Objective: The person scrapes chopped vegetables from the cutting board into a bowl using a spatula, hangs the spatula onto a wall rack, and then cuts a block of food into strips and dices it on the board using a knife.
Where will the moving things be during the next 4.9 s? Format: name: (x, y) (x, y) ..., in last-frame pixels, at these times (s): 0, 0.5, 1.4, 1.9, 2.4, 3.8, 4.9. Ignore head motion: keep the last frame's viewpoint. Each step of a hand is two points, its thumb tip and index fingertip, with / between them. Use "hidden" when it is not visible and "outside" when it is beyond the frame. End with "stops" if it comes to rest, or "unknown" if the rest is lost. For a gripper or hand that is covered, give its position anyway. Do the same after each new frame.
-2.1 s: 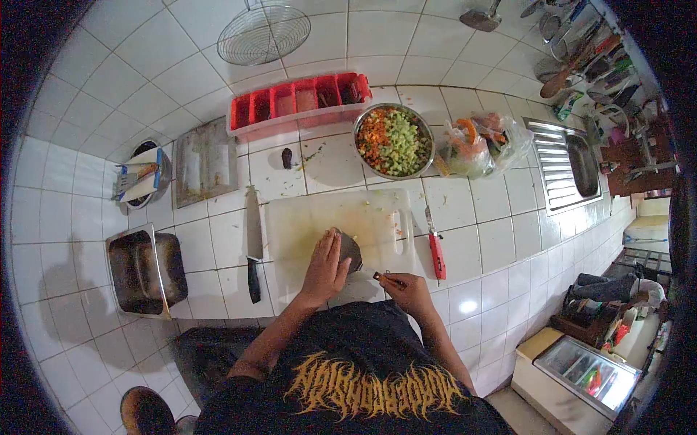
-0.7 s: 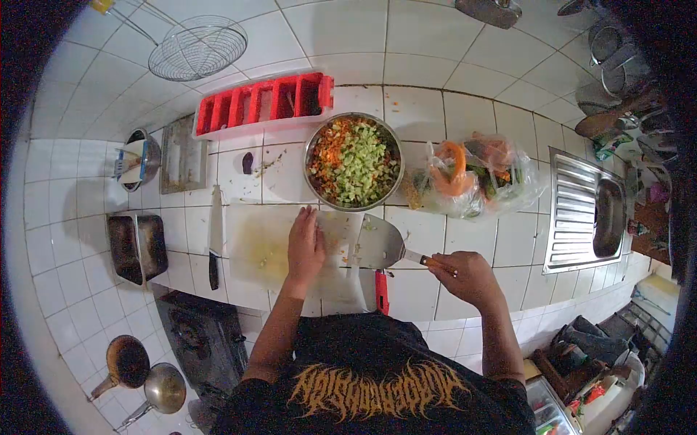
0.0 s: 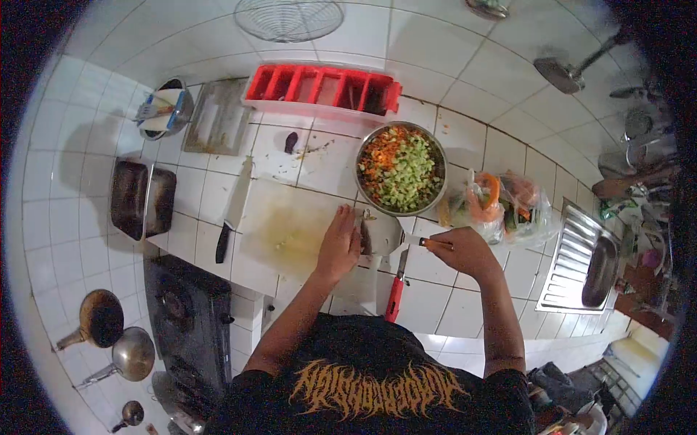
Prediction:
metal spatula with wooden handle: (390, 235) (365, 230) (322, 218) (330, 216) (320, 216) (298, 258) (436, 202)
bits of chopped green vegetables: (365, 228) (350, 226) (305, 217) (316, 220) (308, 218) (300, 229) hidden
left hand: (356, 231)/(349, 211) (337, 234)/(336, 214) (258, 267)/(254, 253) (263, 258)/(262, 246) (271, 248)/(269, 243) (284, 243)/(285, 239) (424, 190)/(420, 178)
right hand: (430, 248)/(433, 244) (407, 244)/(413, 242) (350, 211)/(366, 206) (364, 211)/(373, 203) (349, 210)/(362, 203) (318, 292)/(323, 290) (448, 266)/(447, 248)

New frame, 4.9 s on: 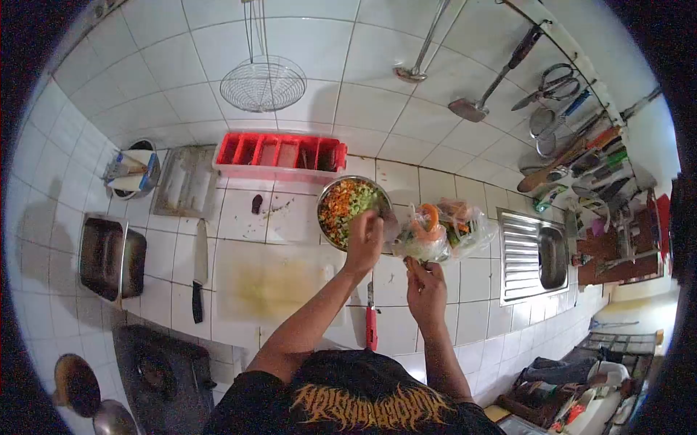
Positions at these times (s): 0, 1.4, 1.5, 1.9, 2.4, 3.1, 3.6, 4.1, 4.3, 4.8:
metal spatula with wooden handle: (390, 228) (368, 222) (369, 226) (321, 320) (274, 303) (311, 291) (298, 281) (341, 244) (346, 245) (354, 241)
left hand: (379, 222)/(374, 214) (357, 217)/(358, 214) (344, 209)/(344, 207) (251, 270)/(251, 264) (251, 295)/(251, 292) (268, 268)/(266, 264) (239, 283)/(239, 279) (265, 289)/(265, 286) (284, 291)/(283, 288) (281, 317)/(278, 311)
right hand: (411, 275)/(407, 261) (386, 280)/(389, 268) (391, 287)/(395, 276) (354, 343)/(359, 340) (303, 326)/(309, 321) (345, 311)/(349, 306) (330, 313)/(332, 308) (355, 290)/(343, 291) (363, 291)/(350, 292) (386, 281)/(382, 274)

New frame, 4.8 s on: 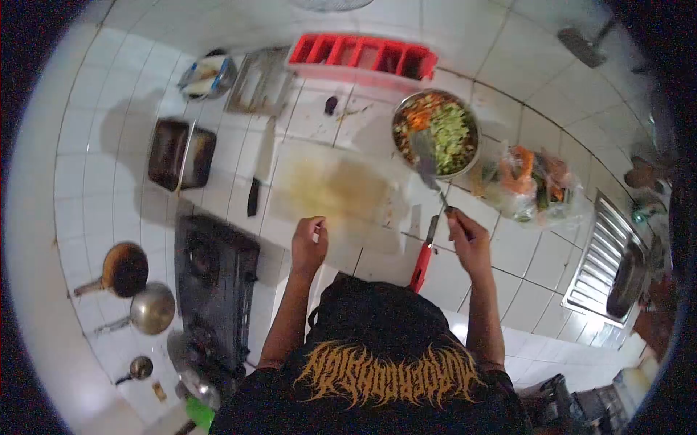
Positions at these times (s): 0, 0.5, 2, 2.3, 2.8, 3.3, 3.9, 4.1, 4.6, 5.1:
metal spatula with wooden handle: (426, 163) (369, 237) (370, 213) (420, 169) (439, 181) (460, 174) (437, 181) (413, 159) (398, 51) (396, 22)
left hand: (325, 227)/(324, 220) (300, 248)/(294, 238) (299, 210)/(298, 204) (371, 204)/(372, 195) (462, 142)/(452, 138) (448, 145)/(444, 136) (340, 157)/(337, 153) (293, 186)/(292, 183) stops
right hand: (450, 221)/(449, 211) (412, 262)/(412, 250) (391, 268)/(398, 258) (433, 230)/(434, 221) (460, 234)/(461, 225) (473, 243)/(479, 232) (420, 244)/(426, 240) (406, 232)/(411, 234) outside unknown

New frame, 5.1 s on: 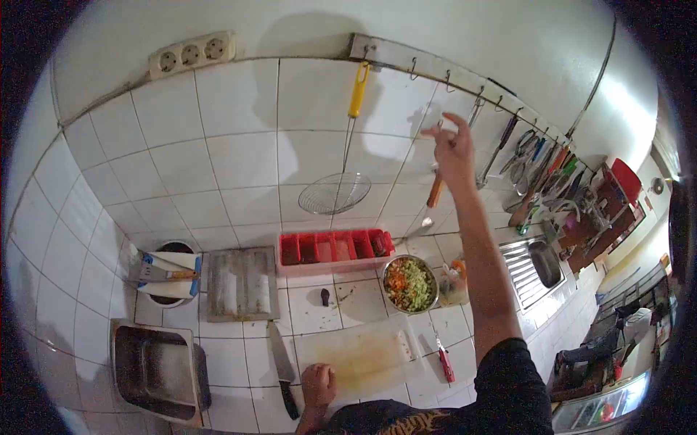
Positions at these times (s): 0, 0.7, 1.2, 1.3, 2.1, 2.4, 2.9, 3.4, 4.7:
metal spatula with wooden handle: (421, 225) (389, 184) (382, 174) (382, 172) (378, 159) (380, 172) (373, 185) stops
left hand: (334, 371)/(330, 369) (333, 372)/(330, 369) (333, 371)/(328, 370) (333, 371)/(328, 370) (337, 372)/(330, 367) (336, 371)/(329, 366) (334, 373)/(329, 368) (368, 360)/(366, 359) (416, 363)/(399, 353)
right hand: (437, 126)/(440, 117) (399, 72)/(401, 73) (415, 57)/(413, 60) (413, 56)/(411, 60) (417, 54)/(418, 54) (418, 77)/(420, 74) (400, 250)/(400, 246) (383, 398)/(382, 396) (458, 350)/(460, 346)

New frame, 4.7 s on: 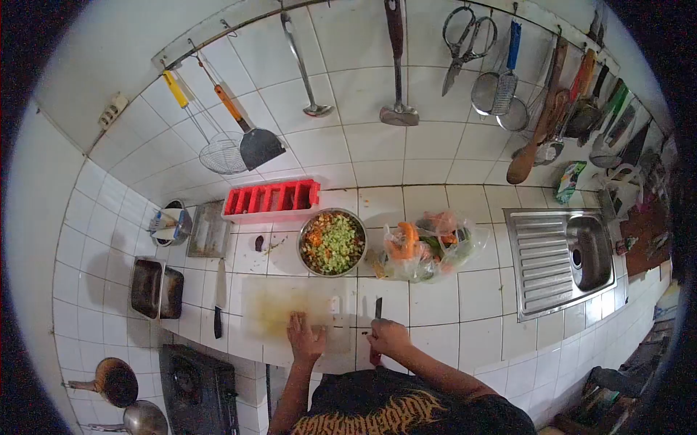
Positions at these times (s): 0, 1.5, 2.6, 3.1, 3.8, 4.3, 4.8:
large chef's knife with black handle: (220, 297) (218, 296) (318, 307) (321, 311) (304, 315) (297, 319) (297, 320)
pale block of tempeh: hidden (317, 299) (278, 313) (286, 310) stops
left hand: (323, 331)/(304, 313) (223, 321)/(213, 315) (277, 330)/(278, 324) (287, 309)/(284, 310) (284, 313)/(280, 300) stops
right hand: (370, 337)/(378, 334) (322, 316)/(326, 310) (298, 343)/(306, 340) (332, 345)/(342, 337) (303, 343)/(311, 340) (288, 348)/(295, 346) (286, 348)/(294, 346)

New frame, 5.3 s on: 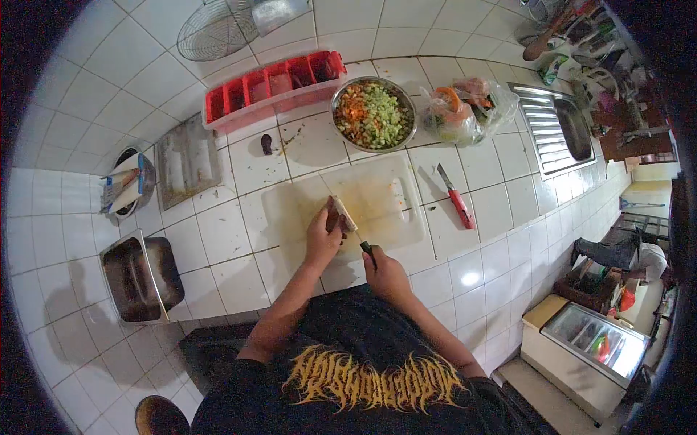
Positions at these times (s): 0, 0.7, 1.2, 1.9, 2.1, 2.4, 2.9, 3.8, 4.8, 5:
large chef's knife with black handle: (350, 221) (361, 214) (349, 209) (343, 214) (343, 215) (343, 215) (341, 214) (356, 209) (334, 224) (337, 220)
pale block of tempeh: (342, 215) (338, 212) (338, 211) (336, 215) (336, 216) (336, 216) (334, 216) (345, 217) (321, 221) (319, 221)
left hand: (342, 220)/(334, 199) (339, 213)/(327, 195) (335, 211)/(333, 211) (333, 210)/(329, 213) (333, 210)/(332, 214) (333, 211)/(330, 214) (334, 210)/(328, 208) (342, 209)/(334, 208) (324, 219)/(340, 214) (319, 220)/(333, 216)
right hand: (365, 256)/(372, 255) (376, 244)/(386, 245) (368, 242)/(378, 244) (360, 247)/(372, 250) (359, 248)/(371, 249) (359, 246)/(371, 250) (358, 245)/(371, 249) (373, 243)/(383, 245) (364, 248)/(359, 267) (363, 249)/(354, 268)

